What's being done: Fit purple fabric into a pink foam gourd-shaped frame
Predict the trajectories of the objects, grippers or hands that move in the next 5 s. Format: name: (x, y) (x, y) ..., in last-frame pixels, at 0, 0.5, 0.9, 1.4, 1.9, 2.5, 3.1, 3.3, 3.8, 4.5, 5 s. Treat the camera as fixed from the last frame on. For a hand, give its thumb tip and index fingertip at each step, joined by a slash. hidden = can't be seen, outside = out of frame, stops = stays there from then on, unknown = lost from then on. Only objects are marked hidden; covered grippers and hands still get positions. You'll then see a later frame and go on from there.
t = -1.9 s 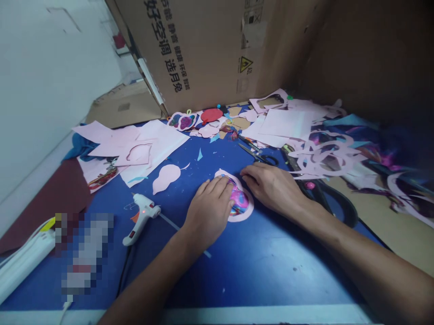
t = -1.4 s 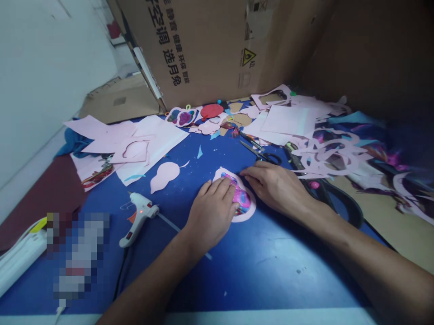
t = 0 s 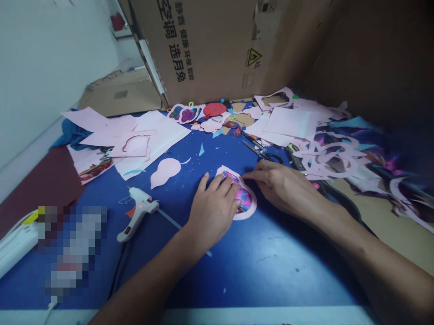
right hand: (257, 176)/(243, 178) (255, 176)/(243, 176) (255, 176)/(243, 176) (261, 180)/(249, 185) (258, 182)/(246, 186) (253, 185)/(248, 182) (253, 175)/(239, 178) (252, 175)/(236, 175) (256, 180)/(246, 178) (244, 180)/(243, 177) (228, 169)/(229, 165)

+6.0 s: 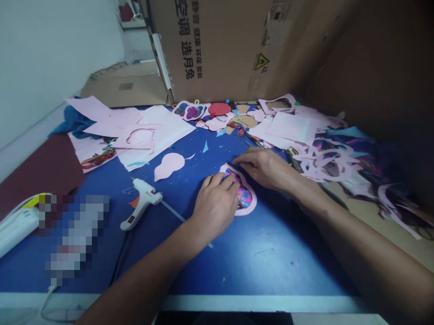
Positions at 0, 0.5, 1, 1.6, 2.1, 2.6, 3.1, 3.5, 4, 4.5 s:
right hand: (241, 164)/(231, 165) (241, 173)/(229, 172) (242, 173)/(229, 173) (241, 173)/(229, 172) (240, 173)/(227, 170) (240, 175)/(228, 170) (241, 175)/(228, 171) (240, 175)/(229, 172) (240, 175)/(228, 170) (236, 178)/(224, 172)

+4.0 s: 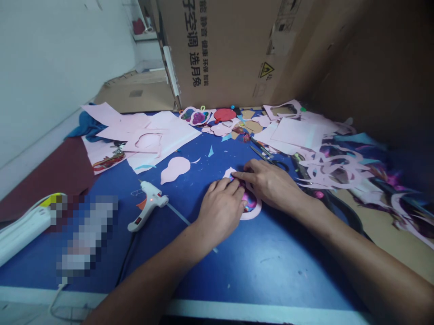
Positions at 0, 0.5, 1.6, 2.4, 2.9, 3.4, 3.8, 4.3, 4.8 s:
left hand: (245, 200)/(244, 193) (245, 200)/(243, 195) (241, 199)/(244, 192) (241, 199)/(244, 193) (241, 198)/(244, 194) (230, 198)/(245, 197) (238, 207)/(253, 209) (226, 195)/(236, 199) (235, 200)/(248, 204)

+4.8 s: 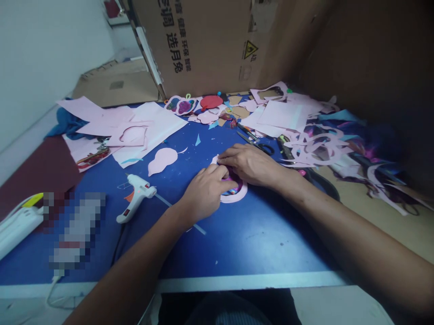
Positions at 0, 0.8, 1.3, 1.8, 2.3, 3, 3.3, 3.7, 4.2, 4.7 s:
left hand: (222, 185)/(235, 189) (221, 184)/(234, 184) (224, 187)/(238, 188) (225, 184)/(234, 182) (231, 193)/(243, 189) (230, 194)/(242, 190) (230, 194)/(242, 192) (231, 198)/(244, 190) (204, 175)/(224, 177) (213, 189)/(230, 195)

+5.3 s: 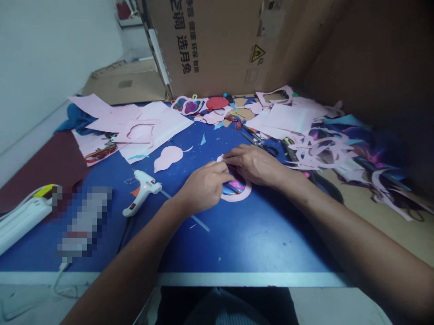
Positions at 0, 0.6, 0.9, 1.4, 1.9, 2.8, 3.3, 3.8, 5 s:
left hand: (219, 184)/(234, 188) (204, 170)/(224, 161) (206, 170)/(223, 163) (206, 169)/(222, 166) (206, 169)/(223, 165) (207, 169)/(223, 165) (211, 168)/(227, 163) (215, 172)/(228, 167) (218, 171)/(229, 167)
right hand: (233, 165)/(223, 168) (235, 168)/(220, 168) (237, 166)/(218, 166) (234, 168)/(219, 166) (249, 156)/(229, 156) (233, 162)/(222, 159) (235, 159)/(222, 158) (234, 161)/(222, 159) (235, 162)/(223, 159)

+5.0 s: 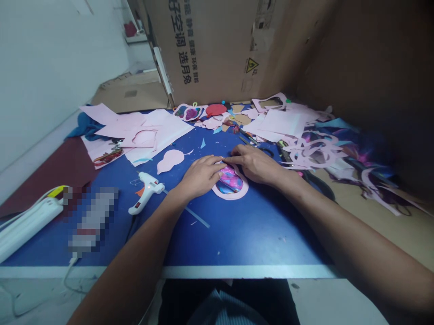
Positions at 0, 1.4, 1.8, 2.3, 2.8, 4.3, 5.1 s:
right hand: (233, 164)/(222, 161) (240, 186)/(219, 186) (240, 187)/(219, 187) (241, 184)/(221, 182) (237, 188)/(219, 186) (232, 195)/(231, 198) (232, 188)/(230, 189)

